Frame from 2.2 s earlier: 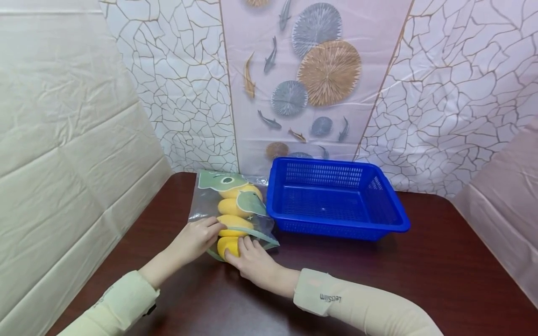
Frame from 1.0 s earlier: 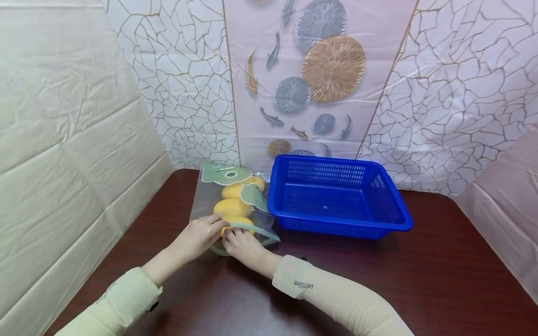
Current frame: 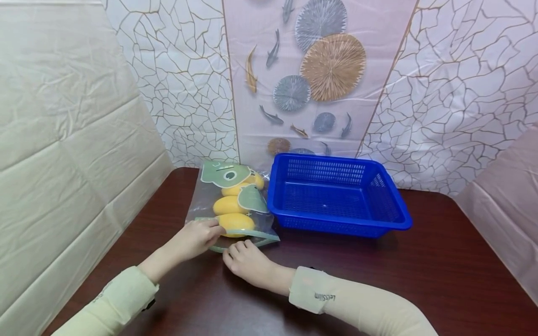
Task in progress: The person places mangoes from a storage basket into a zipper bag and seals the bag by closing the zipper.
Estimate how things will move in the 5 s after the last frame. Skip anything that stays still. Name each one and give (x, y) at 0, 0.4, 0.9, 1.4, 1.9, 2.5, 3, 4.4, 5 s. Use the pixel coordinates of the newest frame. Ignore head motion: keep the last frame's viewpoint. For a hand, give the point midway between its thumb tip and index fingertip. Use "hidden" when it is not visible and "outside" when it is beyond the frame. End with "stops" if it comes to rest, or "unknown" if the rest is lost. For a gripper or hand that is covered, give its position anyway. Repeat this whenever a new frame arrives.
left hand: (225, 233) (224, 234) (203, 230) (185, 236) stops
right hand: (234, 251) (235, 254) (240, 250) (236, 249) (220, 250) (192, 249) (190, 247) (197, 238) (208, 238)

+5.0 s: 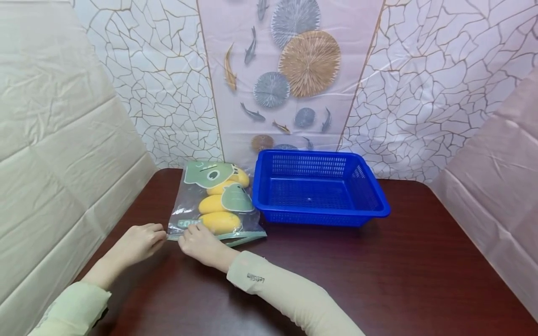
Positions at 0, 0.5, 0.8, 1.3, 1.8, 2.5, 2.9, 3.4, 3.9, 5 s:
left hand: (170, 238) (188, 232) (188, 235) (184, 235) (180, 233) (176, 234) (175, 235) (174, 234) (172, 234) (173, 243)
right hand: (194, 238) (196, 233) (196, 236) (197, 238) (212, 237) (230, 238) (237, 238) (249, 237) (257, 236) (260, 244)

